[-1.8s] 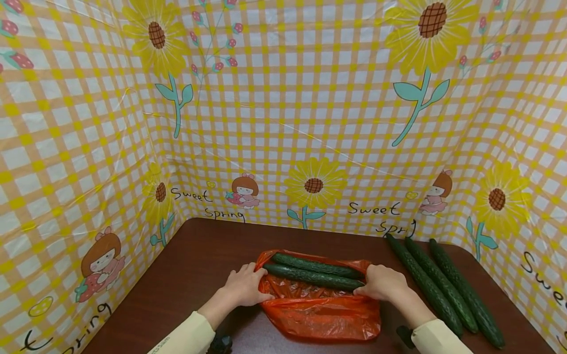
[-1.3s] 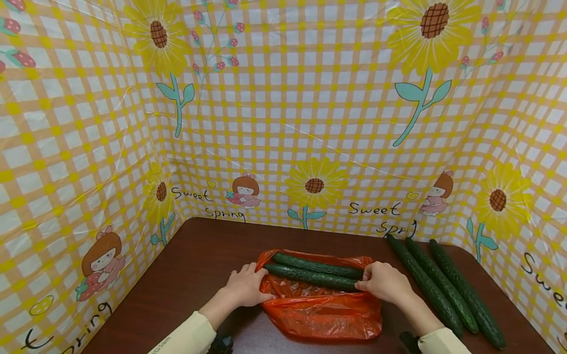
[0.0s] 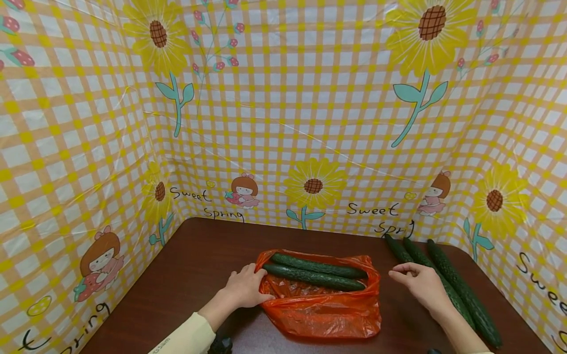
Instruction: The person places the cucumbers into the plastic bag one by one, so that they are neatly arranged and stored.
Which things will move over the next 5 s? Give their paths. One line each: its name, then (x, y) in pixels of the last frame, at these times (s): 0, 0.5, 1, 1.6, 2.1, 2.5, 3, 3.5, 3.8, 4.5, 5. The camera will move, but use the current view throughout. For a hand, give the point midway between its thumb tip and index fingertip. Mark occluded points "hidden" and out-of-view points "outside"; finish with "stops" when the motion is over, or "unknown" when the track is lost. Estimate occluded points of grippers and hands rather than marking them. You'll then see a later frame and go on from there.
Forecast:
long green cucumber: (412, 265) (412, 265) (412, 265) (412, 265) (412, 265) (419, 286) (415, 287) (411, 287) stops
right hand: (401, 268) (422, 268) (437, 273) (447, 284) (445, 291) (444, 293) (443, 296) (441, 298) (440, 300) stops

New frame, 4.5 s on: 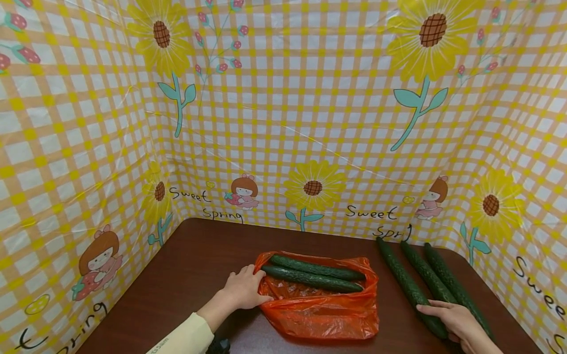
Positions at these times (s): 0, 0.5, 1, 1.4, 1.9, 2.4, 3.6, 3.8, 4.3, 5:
long green cucumber: (409, 286) (409, 286) (409, 286) (409, 286) (408, 286) (408, 286) (405, 274) (403, 273) (395, 268) (373, 263)

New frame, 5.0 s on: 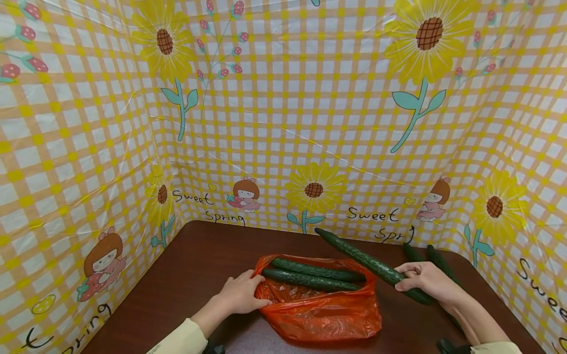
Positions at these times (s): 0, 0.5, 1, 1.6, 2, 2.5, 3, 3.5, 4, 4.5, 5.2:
long green cucumber: (374, 265) (356, 268) (337, 274) (322, 283) (320, 284) (317, 284) (317, 287) (316, 291) stops
right hand: (407, 274) (394, 277) (384, 280) (375, 282) (371, 284) (357, 286) (357, 288) (358, 292) (365, 293) (374, 294) (381, 296)

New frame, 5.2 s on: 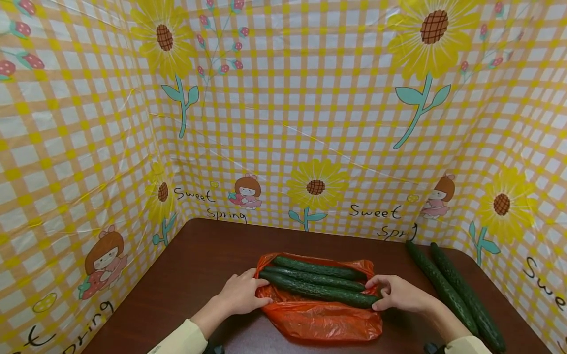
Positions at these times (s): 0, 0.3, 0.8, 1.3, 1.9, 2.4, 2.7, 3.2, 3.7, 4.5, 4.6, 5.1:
right hand: (383, 293) (383, 298) (385, 303) (394, 302) (389, 295) (379, 286) (380, 285) (378, 281) (378, 280) (390, 275) (395, 274) (419, 277)

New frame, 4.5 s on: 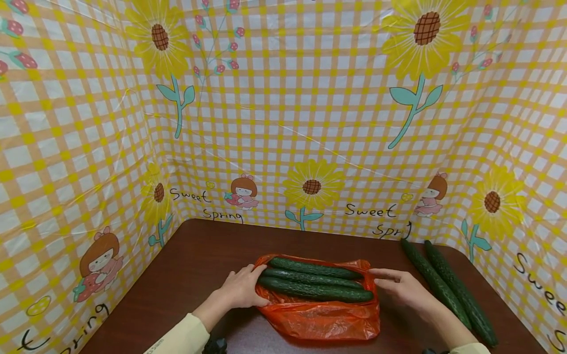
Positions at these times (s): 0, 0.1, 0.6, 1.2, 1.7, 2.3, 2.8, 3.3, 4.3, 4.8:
long green cucumber: (439, 284) (439, 284) (439, 284) (439, 284) (439, 284) (439, 284) (439, 284) (433, 286) (424, 284) (422, 284)
right hand: (385, 272) (390, 271) (413, 274) (435, 279) (460, 290) (477, 303) (464, 301) (459, 301) (452, 303) (452, 305)

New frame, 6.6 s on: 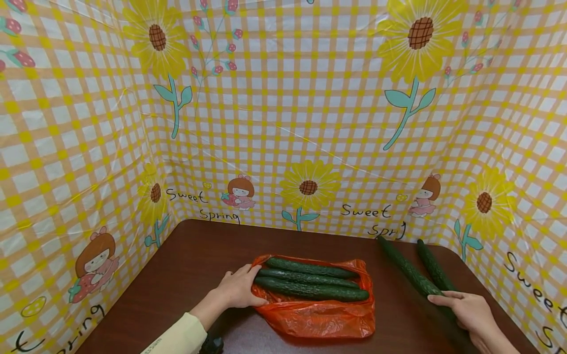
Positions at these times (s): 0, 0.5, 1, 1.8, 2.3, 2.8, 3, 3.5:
long green cucumber: hidden (406, 270) (390, 263) (367, 260) (345, 260) (328, 265) (323, 265) (316, 269)

